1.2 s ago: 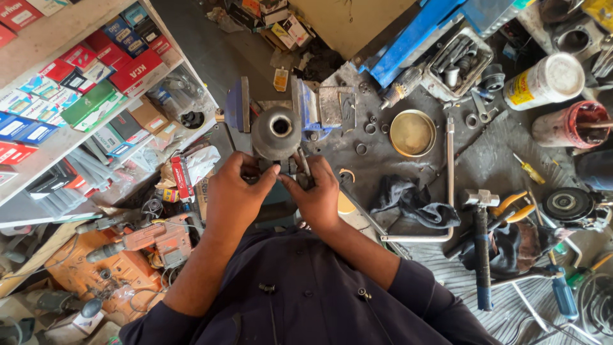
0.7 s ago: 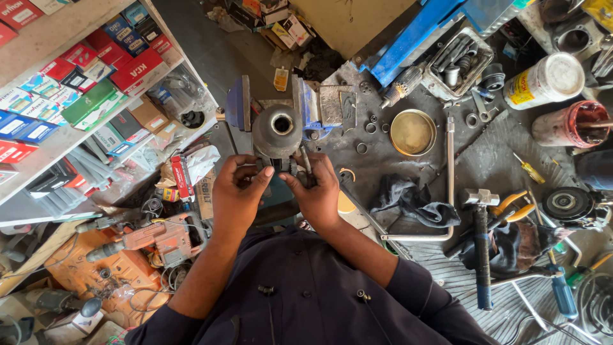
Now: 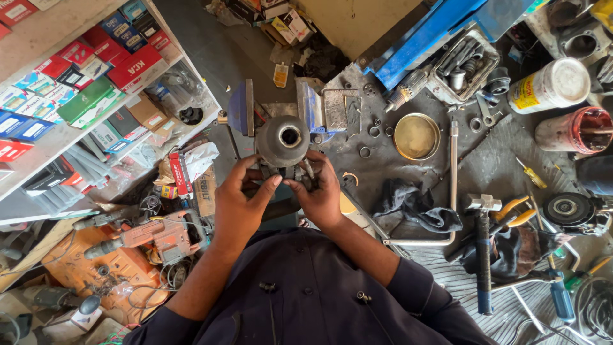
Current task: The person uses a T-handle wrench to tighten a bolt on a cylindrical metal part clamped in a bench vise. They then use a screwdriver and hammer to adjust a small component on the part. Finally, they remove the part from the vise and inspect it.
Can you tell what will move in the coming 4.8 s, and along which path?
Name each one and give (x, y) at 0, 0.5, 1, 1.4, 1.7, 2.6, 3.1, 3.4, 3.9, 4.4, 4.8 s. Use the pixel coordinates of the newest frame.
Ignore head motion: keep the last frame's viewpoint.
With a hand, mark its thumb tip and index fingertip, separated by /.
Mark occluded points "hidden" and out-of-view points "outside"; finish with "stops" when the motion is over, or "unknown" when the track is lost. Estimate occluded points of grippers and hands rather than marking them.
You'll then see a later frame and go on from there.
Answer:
dark curved metal bracket: (266, 175) (261, 180) (259, 179) (259, 179) (261, 182) (284, 258) (272, 271) (239, 264) (231, 247) (237, 238) (243, 223)
thin steel rod: (308, 170) (308, 170) (307, 171) (304, 175) (301, 178) (314, 242) (285, 226) (249, 231) (242, 237) (217, 218) (238, 208)
left hand: (277, 179)/(261, 158) (274, 179)/(260, 156) (265, 175)/(258, 157) (269, 174)/(259, 154) (267, 180)/(255, 160) (293, 199)/(307, 214) (280, 186)/(319, 209) (268, 193)/(291, 217) (240, 263)/(247, 253) (245, 225)/(240, 232) (251, 228)/(255, 223)
right hand: (283, 177)/(299, 162) (289, 181)/(301, 168) (290, 179)/(302, 161) (283, 179)/(301, 163) (287, 179)/(302, 169) (306, 239)/(308, 227) (291, 249)/(293, 228) (264, 258)/(263, 242) (270, 212)/(273, 200) (283, 187)/(304, 159) (313, 193)/(317, 175)

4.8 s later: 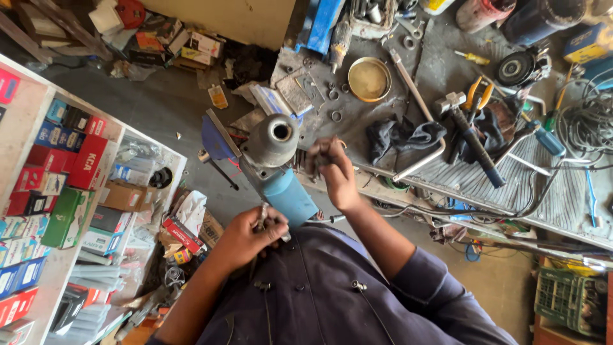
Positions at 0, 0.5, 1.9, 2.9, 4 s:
dark curved metal bracket: (274, 228) (267, 228) (197, 175) (205, 159) (201, 152)
thin steel rod: (262, 218) (276, 217) (254, 178) (255, 174) (246, 168)
left hand: (284, 227)/(284, 222) (289, 232)/(283, 226) (280, 170)/(251, 160) (274, 168)/(253, 162) (266, 160)/(238, 143)
right hand: (315, 170)/(310, 153) (301, 179)/(304, 173) (284, 169)/(275, 128) (290, 161)/(279, 141) (289, 149)/(277, 128)

